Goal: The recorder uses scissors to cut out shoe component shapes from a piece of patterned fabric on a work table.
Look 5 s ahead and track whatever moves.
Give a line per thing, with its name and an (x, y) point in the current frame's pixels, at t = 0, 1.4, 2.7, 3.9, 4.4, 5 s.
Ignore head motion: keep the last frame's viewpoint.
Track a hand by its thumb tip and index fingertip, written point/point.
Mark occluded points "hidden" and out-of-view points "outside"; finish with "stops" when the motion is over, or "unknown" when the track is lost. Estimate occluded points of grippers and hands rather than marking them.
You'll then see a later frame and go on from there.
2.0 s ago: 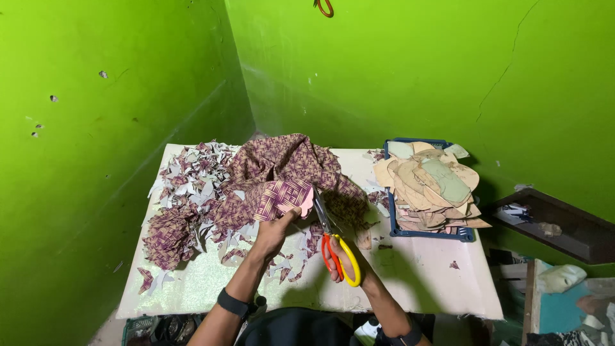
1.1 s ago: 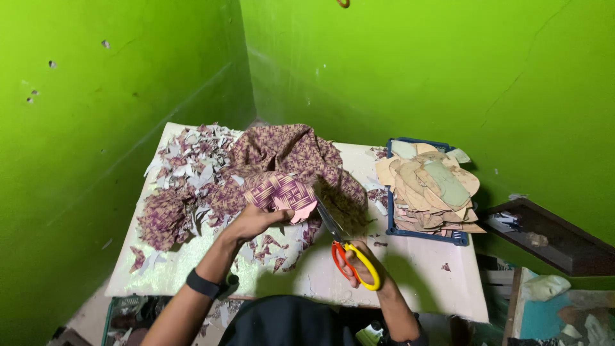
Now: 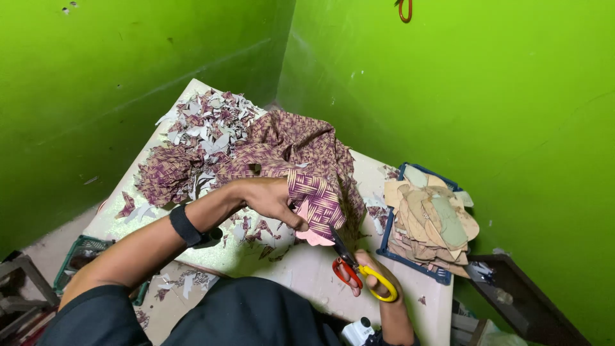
scissors with red and yellow handles: (352, 263) (350, 257) (347, 252) (345, 246) (340, 241) (338, 240)
pink template with fabric cutout: (309, 229) (308, 237) (310, 228) (318, 225) (325, 221) (331, 220)
left hand: (303, 231)/(314, 217) (298, 234)/(308, 229) (303, 227)/(312, 217) (311, 227)/(321, 213) (319, 225)/(330, 204) (326, 227)/(332, 205)
right hand: (381, 284)/(352, 281) (376, 279)/(348, 267) (348, 266)/(346, 262) (351, 275)/(343, 256) (360, 267)/(338, 254) (355, 262)/(327, 242)

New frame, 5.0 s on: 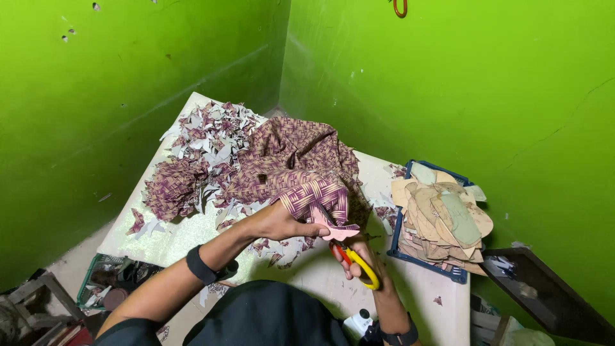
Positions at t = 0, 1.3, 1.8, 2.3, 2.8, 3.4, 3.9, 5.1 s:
scissors with red and yellow handles: (342, 245) (295, 249) (258, 247) (251, 236) (259, 223) (316, 206) (378, 210) (379, 221)
purple patterned fabric: (298, 167) (295, 175) (290, 173) (292, 172) (290, 172) (267, 172) stops
pink template with fabric cutout: (332, 228) (251, 252) (194, 243) (198, 231) (212, 220) (264, 186) (334, 213) (337, 226)
left hand: (326, 235)/(332, 212) (244, 254)/(272, 239) (188, 243)/(229, 244) (193, 228)/(229, 230) (208, 218)/(243, 214) (260, 188)/(262, 154) (333, 219)/(325, 189) (343, 238)/(342, 227)
right hand: (359, 268)/(331, 246) (315, 267)/(299, 267) (279, 269)/(263, 264) (269, 254)/(245, 253) (278, 233)/(256, 229) (297, 220)/(309, 220) (347, 216)/(358, 215) (351, 238)/(364, 233)

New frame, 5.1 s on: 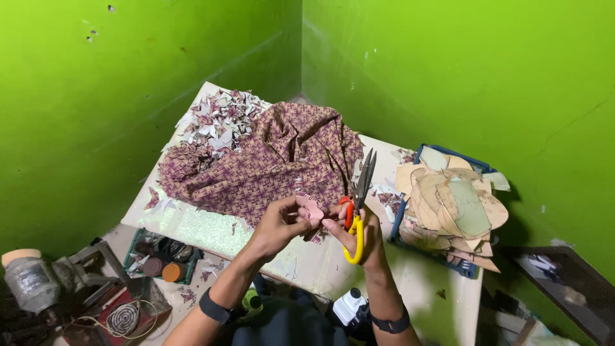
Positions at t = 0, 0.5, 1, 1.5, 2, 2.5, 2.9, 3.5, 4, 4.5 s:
scissors with red and yellow handles: (357, 206) (307, 207) (258, 195) (258, 171) (256, 166) (255, 169) (249, 169) (244, 170) (254, 172) (247, 171)
pink template with fabric cutout: (311, 210) (268, 210) (220, 200) (217, 163) (224, 159) (223, 156) (218, 160) (218, 163) stops
left hand: (316, 223)/(317, 211) (266, 218)/(266, 214) (210, 203)/(215, 199) (205, 163)/(211, 156) (216, 163)/(222, 154) (218, 162)/(223, 155) (212, 167)/(218, 157) (214, 170)/(221, 160) (212, 170)/(220, 161) (218, 170)/(221, 161)
right hand: (327, 223)/(342, 218) (279, 220)/(292, 215) (230, 205)/(241, 203) (230, 170)/(241, 170) (231, 170)/(242, 170) (228, 174)/(240, 172) (227, 170)/(237, 171) (224, 171)/(233, 172) (230, 171)/(238, 175) (225, 171)/(236, 174)

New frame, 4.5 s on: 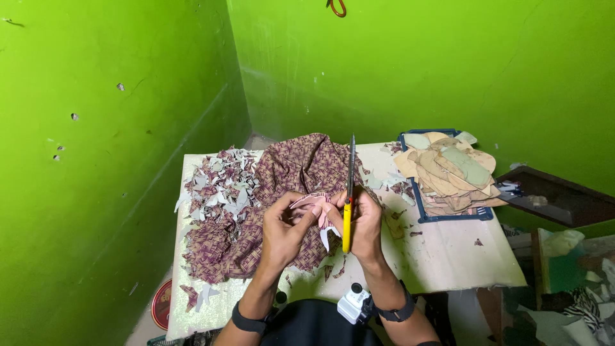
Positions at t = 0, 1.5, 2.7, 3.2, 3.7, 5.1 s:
scissors with red and yellow handles: (349, 198) (347, 228) (339, 217) (340, 213) (342, 211) (373, 198)
pink template with fabric cutout: (317, 206) (294, 151) (327, 151) (330, 155) (329, 150) (332, 195)
left hand: (318, 210)/(314, 202) (306, 159)/(293, 140) (336, 162)/(329, 145) (338, 166)/(329, 150) (337, 163)/(327, 145) (336, 203)/(339, 192)
right hand: (326, 207)/(340, 205) (347, 241)/(328, 233) (345, 228)/(326, 218) (338, 222)/(326, 218) (336, 238)/(328, 234) (345, 205)/(356, 202)

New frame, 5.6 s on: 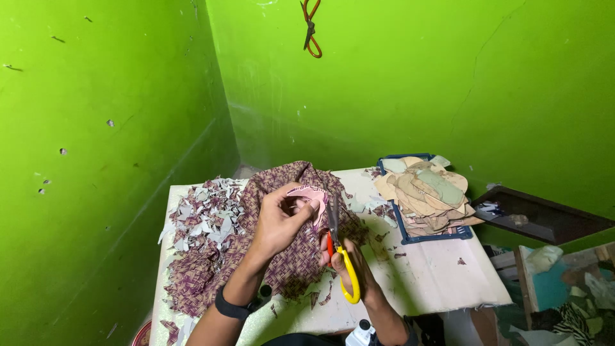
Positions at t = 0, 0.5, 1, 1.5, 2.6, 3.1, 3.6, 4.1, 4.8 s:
scissors with red and yellow handles: (336, 243) (332, 238) (334, 238) (356, 220) (329, 244) (328, 243) (337, 235) (348, 229) (377, 233)
pink template with fabric cutout: (314, 200) (311, 199) (316, 198) (317, 219) (303, 208) (300, 209) (302, 213) (319, 244) (335, 232)
left hand: (314, 204)/(316, 198) (314, 203)/(314, 195) (319, 204)/(320, 194) (312, 230)/(314, 226) (304, 209)/(304, 208) (303, 210)/(301, 209) (303, 214)/(296, 216) (313, 254)/(315, 241) (334, 243)/(333, 229)
right hand: (338, 259)/(322, 249) (328, 257)/(326, 250) (335, 257)/(326, 251) (326, 231)/(335, 223) (325, 257)/(322, 258) (321, 257)/(329, 256) (326, 242)/(331, 248) (327, 240)/(335, 233) (351, 240)/(360, 236)

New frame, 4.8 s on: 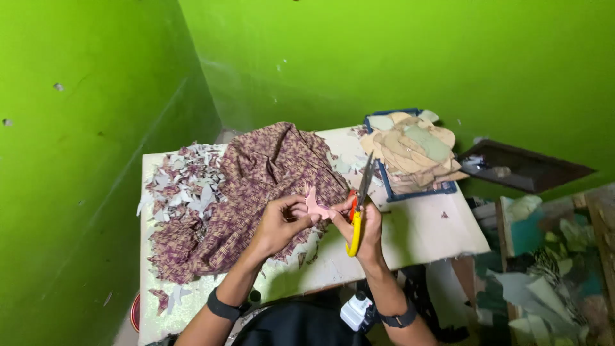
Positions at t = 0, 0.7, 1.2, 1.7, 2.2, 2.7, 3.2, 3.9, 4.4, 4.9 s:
scissors with red and yellow handles: (359, 206) (389, 194) (399, 196) (420, 178) (434, 165) (417, 188) (419, 184) (427, 192) (395, 203) (371, 242)
pink template with fabric cutout: (315, 206) (360, 190) (372, 193) (396, 199) (405, 191) (403, 169) (402, 170) (402, 176) (376, 189) (348, 219)
left hand: (313, 218)/(313, 203) (359, 193)/(358, 181) (370, 190)/(370, 183) (397, 196)/(396, 195) (411, 182)/(408, 185) (403, 162)/(399, 160) (402, 165)/(399, 161) (407, 175)/(404, 176) (376, 182)/(375, 186) (342, 216)/(338, 217)
right hand: (332, 213)/(342, 209) (369, 204)/(382, 201) (383, 209)/(391, 203) (400, 188)/(411, 181) (413, 177)/(421, 172) (423, 196)/(399, 194) (426, 191)/(407, 197) (439, 201)/(427, 206) (398, 211)/(406, 206) (376, 249)/(375, 236)

